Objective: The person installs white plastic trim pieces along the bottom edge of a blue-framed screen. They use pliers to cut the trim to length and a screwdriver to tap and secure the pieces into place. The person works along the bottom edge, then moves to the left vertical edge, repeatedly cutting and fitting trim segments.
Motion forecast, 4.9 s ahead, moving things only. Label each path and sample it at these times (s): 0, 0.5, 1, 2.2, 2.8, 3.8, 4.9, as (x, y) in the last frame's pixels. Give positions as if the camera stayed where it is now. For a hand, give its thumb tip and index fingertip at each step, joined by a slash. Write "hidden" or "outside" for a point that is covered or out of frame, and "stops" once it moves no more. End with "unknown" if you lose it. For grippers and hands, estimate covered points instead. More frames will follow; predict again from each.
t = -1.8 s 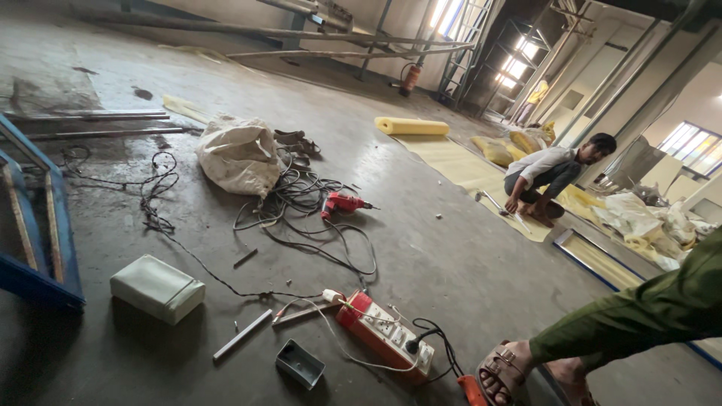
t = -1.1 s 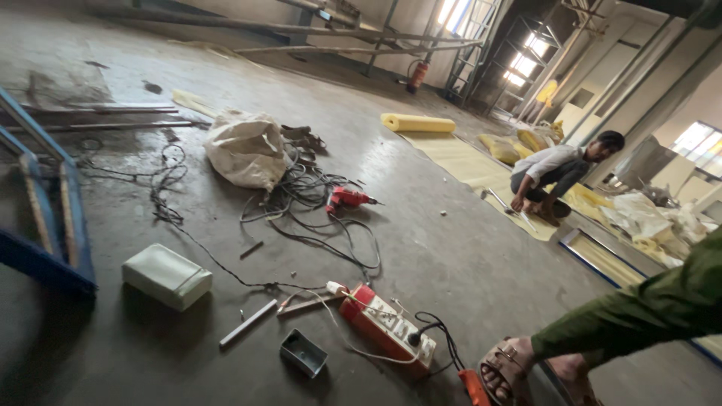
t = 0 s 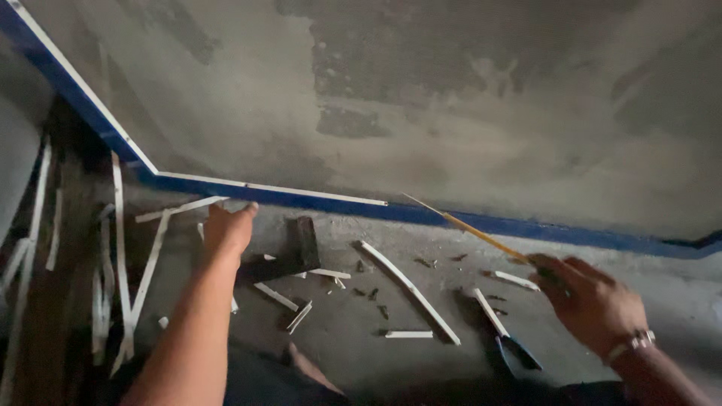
green-handled screwdriver with yellow shaft: (502, 248) (498, 229) (499, 220) (476, 225) (472, 222) (454, 217) (441, 191)
left hand: (254, 206)/(215, 207) (217, 193)/(210, 195) (245, 196)/(195, 199) (244, 200)/(244, 202) (248, 197)/(249, 201) stops
right hand: (536, 279)/(535, 261) (535, 243)/(535, 231) (553, 224)/(527, 213) (504, 233)/(491, 223) (500, 225)/(491, 219) (480, 222)/(474, 220) (466, 200)/(460, 188)

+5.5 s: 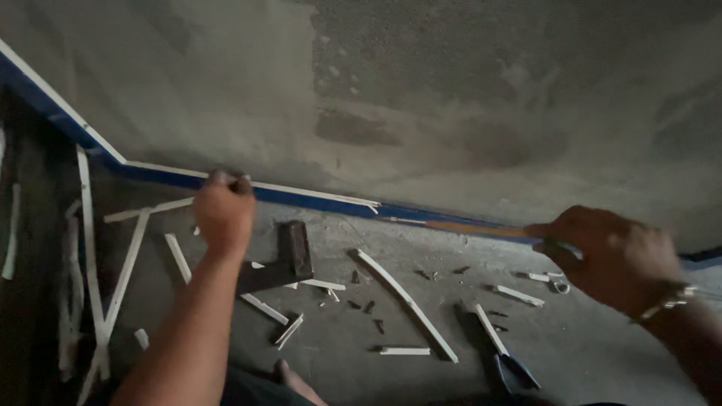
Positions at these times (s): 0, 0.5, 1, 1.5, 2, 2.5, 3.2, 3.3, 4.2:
green-handled screwdriver with yellow shaft: (508, 232) (496, 222) (484, 223) (490, 217) (498, 188) (496, 211) (489, 223) (489, 222) (591, 214)
blue-framed mesh screen: (384, 113) (384, 113) (384, 113) (384, 113) (384, 113) (384, 113) (384, 113) (384, 113) (460, 93)
left hand: (246, 178)/(237, 183) (307, 198)/(276, 182) (308, 196)/(282, 184) (309, 194)/(281, 182) (305, 200)/(278, 186) (308, 200)/(283, 186) (364, 214)/(363, 194) (367, 209)/(365, 196) (222, 180)/(199, 164)
right hand: (538, 244)/(534, 224) (531, 231)/(527, 221) (513, 230)/(508, 218) (525, 218)/(510, 211) (537, 195)/(520, 185) (538, 209)/(516, 204) (522, 241)/(511, 213) (523, 242)/(512, 213) (642, 229)/(623, 230)

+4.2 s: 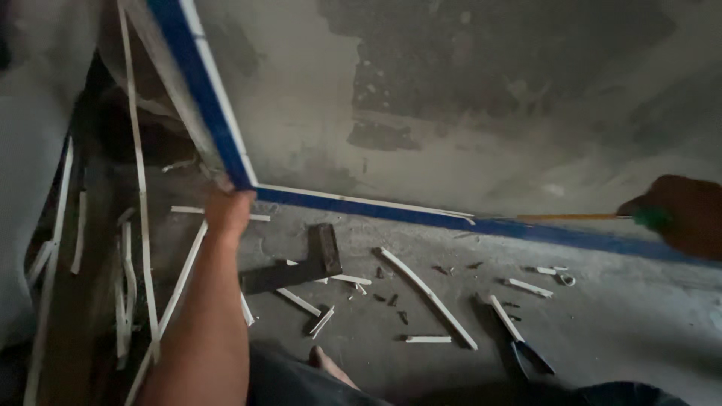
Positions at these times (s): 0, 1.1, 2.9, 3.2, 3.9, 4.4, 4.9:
green-handled screwdriver with yellow shaft: (587, 217) (501, 216) hidden hidden (495, 143) (494, 142) (493, 124)
blue-handled pliers: (521, 347) (521, 347) hidden (697, 267) outside (590, 132) (595, 251)
blue-framed mesh screen: (463, 113) (500, 130) stops
left hand: (252, 193)/(231, 179) (374, 204)/(347, 174) unknown
right hand: (632, 227)/(617, 229) (547, 226)/(545, 218) unknown

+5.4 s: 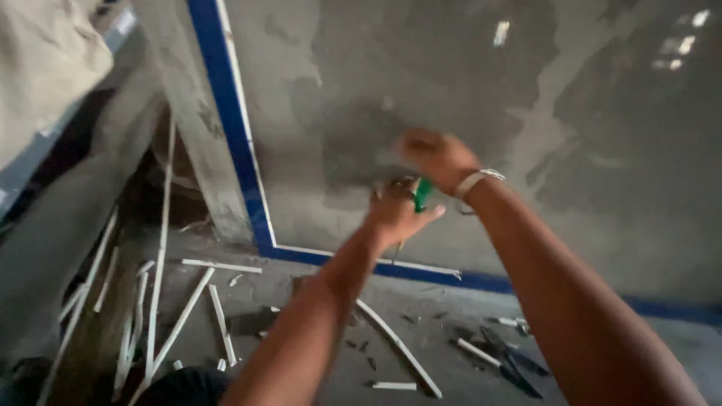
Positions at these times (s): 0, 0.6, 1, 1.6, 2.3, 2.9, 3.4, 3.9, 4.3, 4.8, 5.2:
green-handled screwdriver with yellow shaft: (417, 205) (402, 343) (449, 326) (436, 340) (439, 321) (425, 335) (431, 318) (437, 305) (433, 302) (432, 295) (429, 280)
left hand: (437, 215)/(416, 182) (396, 224)/(425, 200) (391, 237)/(396, 221) (352, 278)/(338, 262) (365, 278)/(338, 261) (363, 280)/(339, 259) (362, 281)/(338, 259) (362, 280)/(338, 259) (359, 278)/(337, 258) (319, 278)/(298, 264) (318, 278)/(295, 262)
right hand: (405, 154)/(406, 148) outside/(384, 378) (476, 362)/(458, 326) (458, 372)/(447, 338) (459, 343)/(442, 314) (449, 354)/(434, 328) (451, 338)/(436, 316) (465, 320)/(456, 317) (468, 316)/(450, 304) (462, 307)/(449, 299) (456, 284)/(441, 280)

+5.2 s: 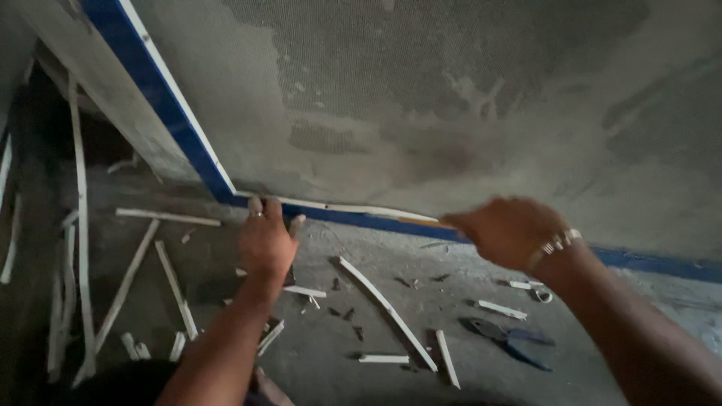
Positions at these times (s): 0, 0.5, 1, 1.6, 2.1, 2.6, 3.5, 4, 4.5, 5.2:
green-handled screwdriver with yellow shaft: (432, 224) (419, 217) (405, 236) (259, 201) (372, 269) (410, 383) stops
long white trim strip with split end: (352, 209) (352, 209) (352, 209) (352, 209) (352, 209) (352, 209) (360, 203) (360, 202) (360, 201) (282, 190)
left hand: (301, 219)/(273, 201) (301, 218)/(273, 202) (274, 201)/(221, 194) (248, 196)/(220, 187) (319, 197)/(322, 198) (322, 200)/(321, 199) (342, 204)/(332, 198) (343, 199)/(323, 192) (339, 193)/(327, 192) (344, 194)/(325, 185)
right hand: (466, 236)/(447, 228) (448, 235)/(431, 226) (455, 257)/(440, 241) (395, 205)/(399, 208) (432, 267)/(428, 253) (384, 223)/(383, 216) (389, 196)/(388, 202) (389, 192)/(388, 201) (405, 190)/(398, 191) (258, 199)/(267, 171)

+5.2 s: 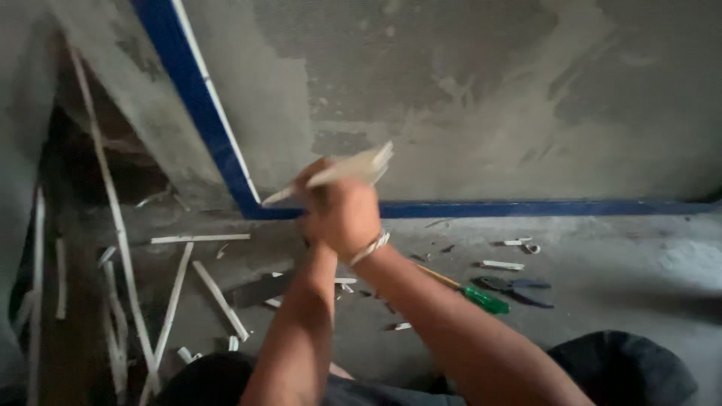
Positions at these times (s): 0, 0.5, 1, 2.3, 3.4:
long white trim strip with split end: (333, 175) (369, 214) (369, 207) (350, 204) (370, 257)
left hand: (346, 199)/(327, 195) (348, 193)/(324, 185) (349, 196)/(315, 191) (349, 198)/(322, 195) (348, 202)/(314, 209)
right hand: (295, 199)/(299, 175) (408, 186)/(402, 183) (383, 188)/(381, 196) (414, 232)/(418, 207) (386, 262)/(399, 288)

